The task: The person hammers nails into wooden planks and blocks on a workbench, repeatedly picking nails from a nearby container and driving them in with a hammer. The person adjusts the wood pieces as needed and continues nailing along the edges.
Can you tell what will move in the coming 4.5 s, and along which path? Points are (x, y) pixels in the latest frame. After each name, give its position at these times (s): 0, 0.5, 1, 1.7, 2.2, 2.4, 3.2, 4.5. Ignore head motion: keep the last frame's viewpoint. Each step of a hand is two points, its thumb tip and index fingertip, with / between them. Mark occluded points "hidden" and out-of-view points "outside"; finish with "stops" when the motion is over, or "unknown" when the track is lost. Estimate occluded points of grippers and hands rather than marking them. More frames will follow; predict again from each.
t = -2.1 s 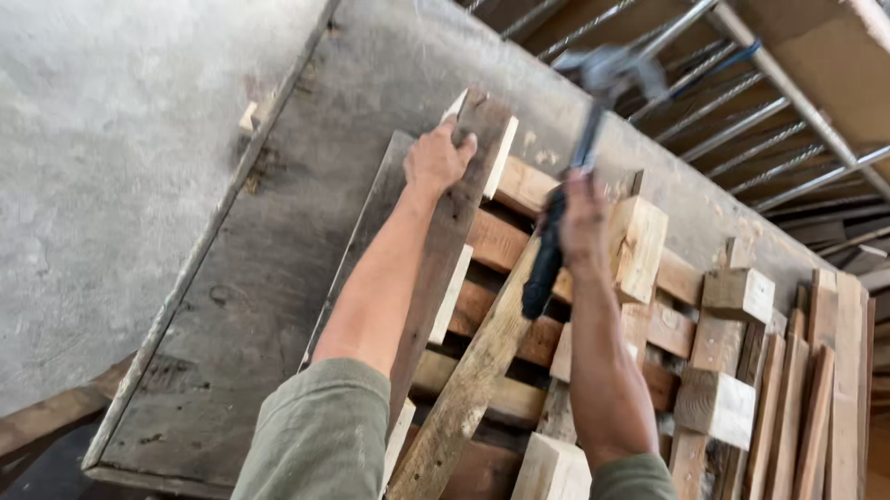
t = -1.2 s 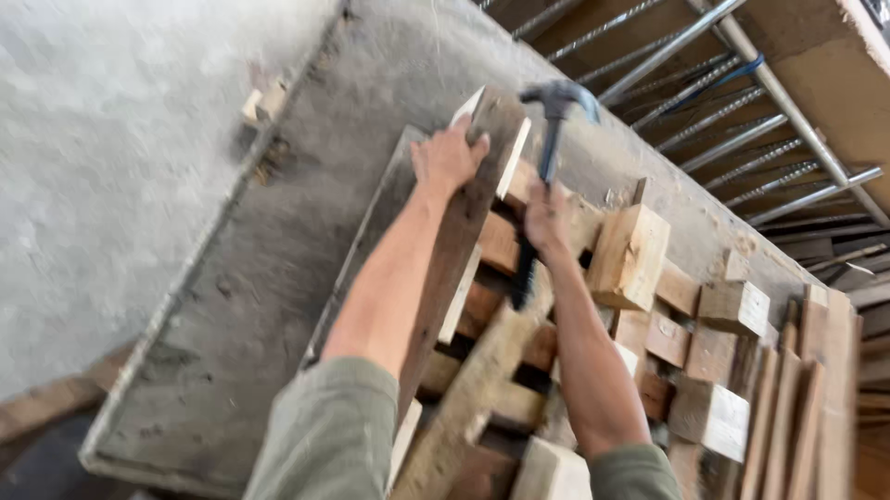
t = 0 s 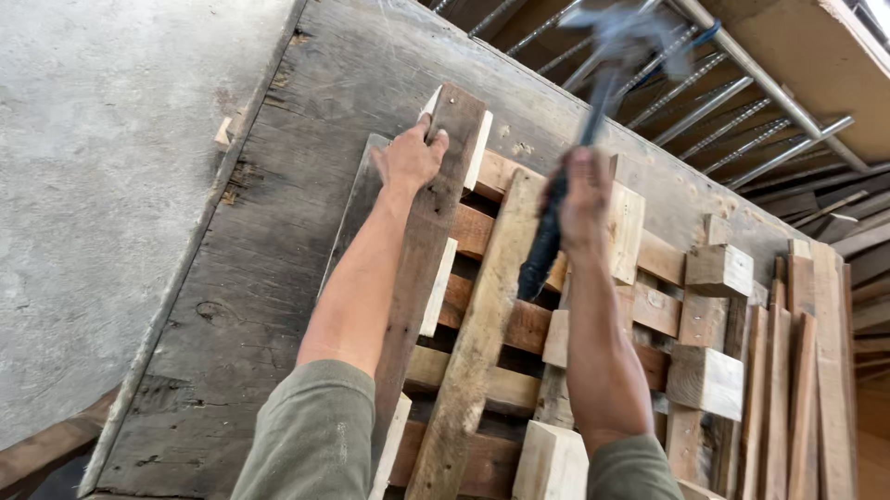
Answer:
claw hammer with black handle: (590, 132) (538, 177) (518, 174) (464, 350) (469, 317) (460, 316) (478, 315) (497, 328)
small bunch of nails: hidden hidden hidden hidden outside outside outside (392, 280)
left hand: (450, 139)/(433, 120) (448, 139)/(433, 124) (365, 187)/(356, 171) outside outside outside outside (401, 292)/(400, 279)
right hand: (593, 157)/(573, 172) (536, 176)/(528, 195) (514, 190)/(514, 208) (448, 371)/(463, 346) (457, 322)/(460, 311) (448, 319)/(448, 307) (465, 335)/(475, 335) (483, 343)/(488, 349)

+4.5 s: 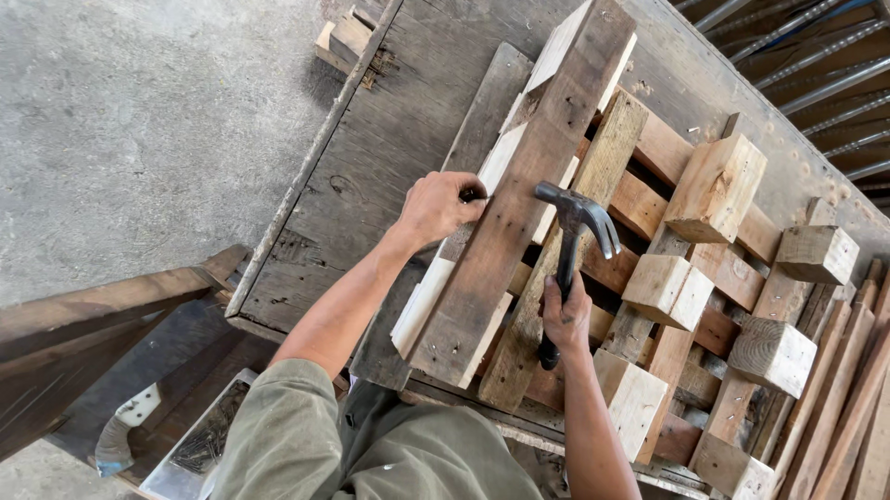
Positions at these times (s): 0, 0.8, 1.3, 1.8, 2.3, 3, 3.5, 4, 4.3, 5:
claw hammer with black handle: (566, 264) (560, 274) (634, 216) (614, 207) (818, 236) (569, 212) (580, 210) (570, 209) (841, 290) (607, 210)
small bunch of nails: (470, 194) (545, 131) (533, 137) (533, 134) (494, 182) (442, 246) (441, 242) (440, 239) (438, 249) (441, 246)
left hand: (478, 207)/(478, 195) (548, 136)/(551, 133) (540, 142)/(545, 135) (540, 141)/(545, 130) (484, 259)/(457, 202) (470, 258)/(451, 222) (472, 252)/(458, 210) (467, 253)/(454, 211) stops
right hand: (549, 277)/(551, 284) (546, 284)/(538, 291) (614, 243)/(599, 237) (602, 226)/(590, 227) (748, 257)/(721, 234) (586, 222)/(574, 245) (601, 213)/(586, 227) (572, 216)/(569, 234) (769, 287)/(728, 256) (599, 230)/(594, 230)

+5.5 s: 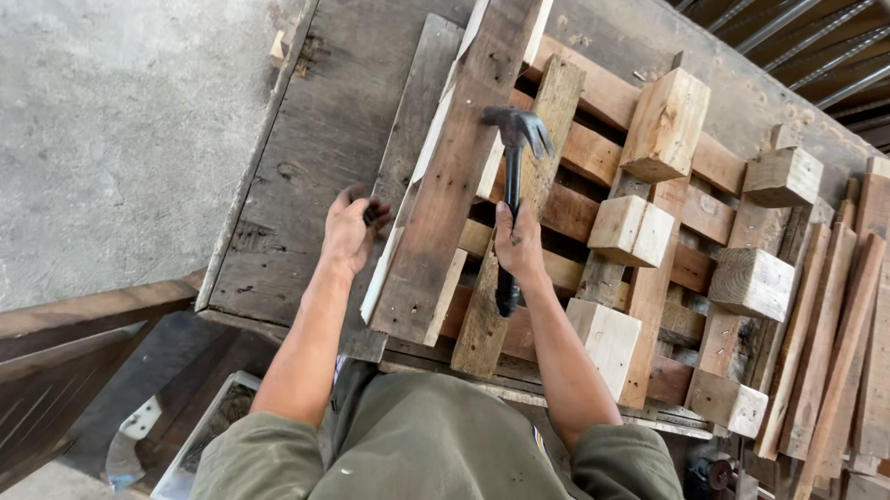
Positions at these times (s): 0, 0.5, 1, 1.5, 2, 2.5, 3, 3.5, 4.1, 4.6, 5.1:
claw hammer with black handle: (512, 194) (521, 195) (516, 196) (528, 207) (509, 226) (524, 212) (524, 216) (507, 209) stops
small bunch of nails: (371, 215) (400, 153) (433, 149) (447, 152) (443, 156) (419, 194) (397, 230) (394, 223) (388, 203) (387, 209) (385, 223)
left hand: (368, 194)/(370, 182) (414, 145)/(414, 144) (452, 151)/(449, 144) (452, 153)/(457, 144) (454, 155)/(458, 145) (423, 224)/(395, 193) (417, 225)/(401, 205) (413, 222)/(394, 204) (419, 208)/(395, 192) (413, 227)/(389, 211) (410, 226)/(386, 210)
right hand: (501, 205)/(506, 215) (513, 207)/(512, 216) (505, 208)/(503, 218) (522, 223)/(515, 230) (507, 242)/(510, 248) (519, 229)/(520, 242) (517, 218)/(517, 224) (506, 228)/(506, 236) (506, 223)/(509, 227) (494, 227)/(500, 233) (508, 206)/(511, 211)

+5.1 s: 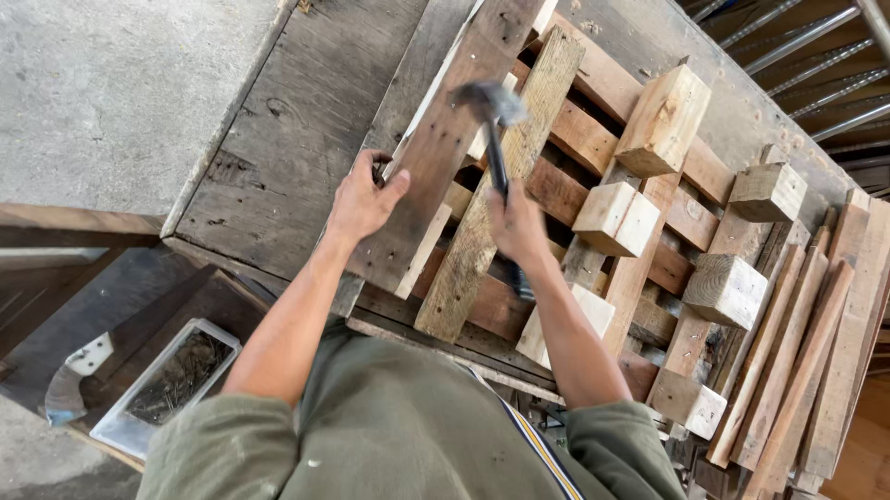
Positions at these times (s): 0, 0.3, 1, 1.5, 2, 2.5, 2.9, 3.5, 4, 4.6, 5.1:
claw hammer with black handle: (499, 178) (504, 190) (509, 181) (516, 184) (517, 184) (528, 229) (581, 277) (540, 265) (625, 267) (488, 280) (500, 263)
small bunch of nails: (380, 171) (380, 168) (340, 264) (417, 222) (413, 212) (427, 210) (426, 211) (425, 210) (355, 256) (347, 261) (343, 256)
left hand: (405, 177)/(382, 159) (394, 172)/(378, 158) (337, 242)/(350, 234) (432, 225)/(428, 214) (438, 210)/(424, 190) (442, 210)/(438, 202) (437, 210)/(433, 202) (436, 210)/(431, 203) (367, 247)/(357, 225) (350, 251)/(349, 235) (352, 251)/(352, 236)
right hand: (506, 170)/(508, 179) (498, 200)/(498, 211) (500, 195)/(505, 204) (502, 194)/(506, 205) (506, 198)/(508, 204) (518, 244)/(514, 248) (559, 314)/(550, 301) (520, 301)/(521, 300) (553, 309)/(553, 282) (513, 304)/(510, 289) (510, 294)/(512, 301)

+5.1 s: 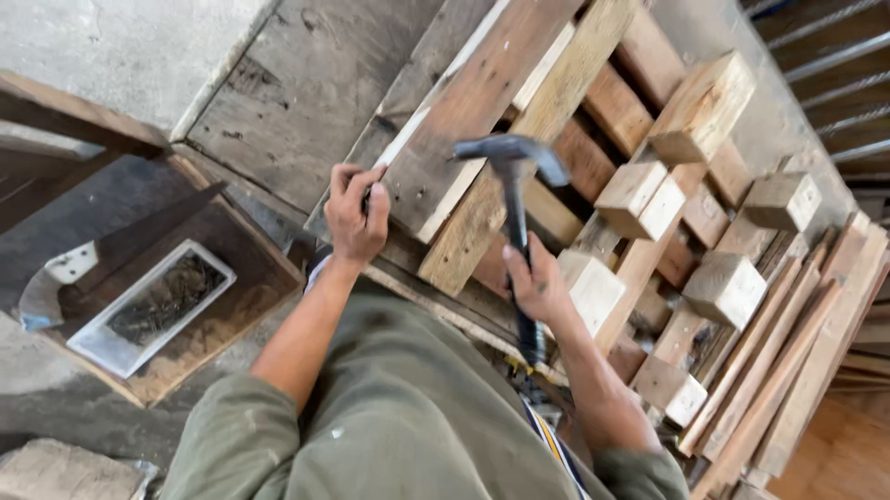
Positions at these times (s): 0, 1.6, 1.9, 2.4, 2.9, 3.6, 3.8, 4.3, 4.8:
claw hammer with black handle: (517, 236) (506, 242) (744, 262) (465, 237) (461, 240) (503, 130) (485, 138) (480, 133) (486, 138)
small bunch of nails: (367, 199) (359, 195) (345, 189) (361, 188) (372, 155) (284, 109) (293, 101) (275, 73) (373, 25)
left hand: (377, 195)/(380, 180) (371, 185)/(373, 169) (368, 185)/(361, 173) (372, 177)/(359, 150) (380, 182)/(368, 125) (292, 114)/(281, 82) (298, 102)/(282, 81) (316, 73)/(291, 91) (378, 7)/outside
right hand: (523, 267)/(523, 276) (494, 262)/(505, 264) (634, 290)/(622, 268) (460, 262)/(471, 249) (451, 260)/(457, 262) (490, 140)/(494, 155) (473, 140)/(474, 151) (469, 144)/(471, 154) (471, 149)/(467, 156)

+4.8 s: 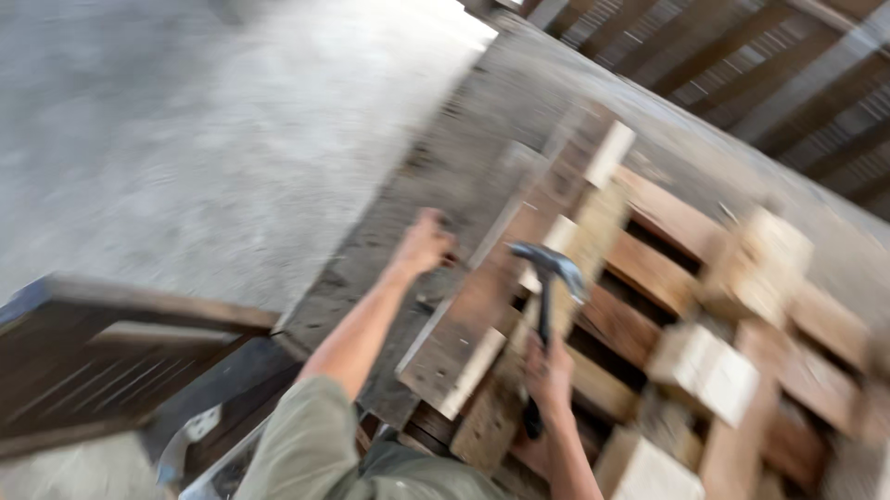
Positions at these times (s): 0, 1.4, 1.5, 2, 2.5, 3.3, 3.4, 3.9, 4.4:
claw hammer with black handle: (544, 322) (633, 249) (624, 227) (599, 237) (631, 233) (692, 203) (802, 312) (806, 294) (776, 246)
small bunch of nails: (445, 250) (573, 185) (576, 185) (575, 183) hidden hidden hidden hidden hidden
left hand: (448, 240)/(440, 221) (577, 189)/(575, 188) (579, 189)/(576, 187) (579, 188)/(575, 188) (524, 232)/(511, 205) stops
right hand: (531, 334)/(529, 338) (614, 269)/(605, 278) (605, 240)/(605, 250) (592, 243)/(593, 261) (612, 231)/(627, 236) (664, 241)/(653, 233) (700, 285)/(683, 258) (695, 274)/(692, 254) (696, 260)/(687, 245)

